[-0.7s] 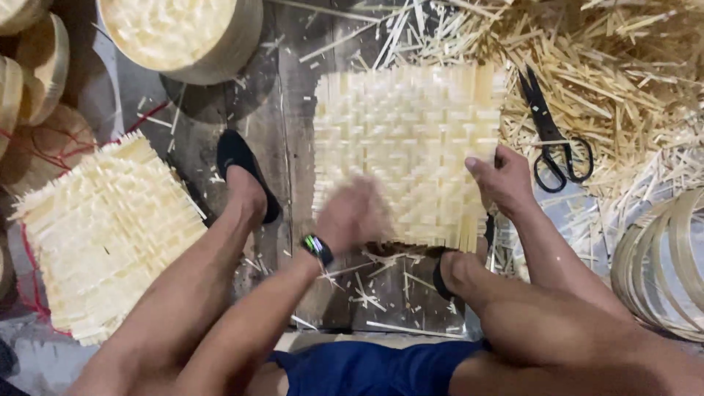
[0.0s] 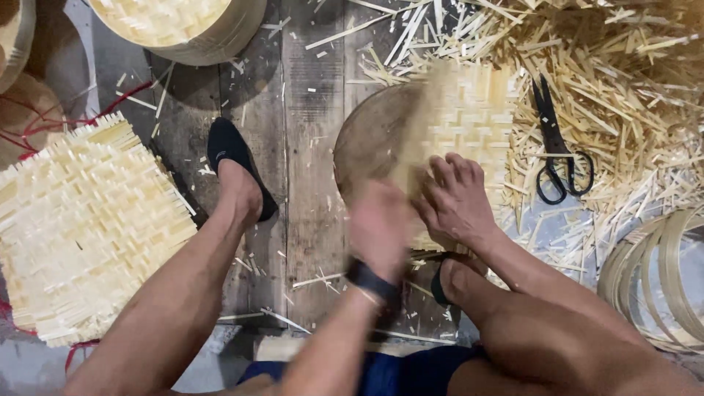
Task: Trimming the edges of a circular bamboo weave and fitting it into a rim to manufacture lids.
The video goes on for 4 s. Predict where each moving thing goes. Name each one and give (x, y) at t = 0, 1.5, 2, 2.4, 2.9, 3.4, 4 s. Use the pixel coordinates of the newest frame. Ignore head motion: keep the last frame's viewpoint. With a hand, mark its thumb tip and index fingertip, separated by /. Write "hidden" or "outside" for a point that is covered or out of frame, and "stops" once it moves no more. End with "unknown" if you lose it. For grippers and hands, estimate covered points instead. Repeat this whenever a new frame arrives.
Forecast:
square woven bamboo mat: (456, 148) (420, 162) stops
thin bamboo rim hoop: hidden outside (563, 138) (488, 162) (420, 123) (416, 150) (421, 152)
left hand: (399, 200)/(394, 193) (337, 151)/(278, 124) (386, 84)/(418, 83) (340, 116)/(359, 133) (300, 119)/(318, 129) (336, 161)/(331, 143) (345, 164)/(338, 151)
right hand: (416, 204)/(422, 174) outside outside/(700, 223) (684, 99)/(632, 147) (525, 142)/(536, 122) (497, 158)/(501, 151) (503, 157)/(507, 149)

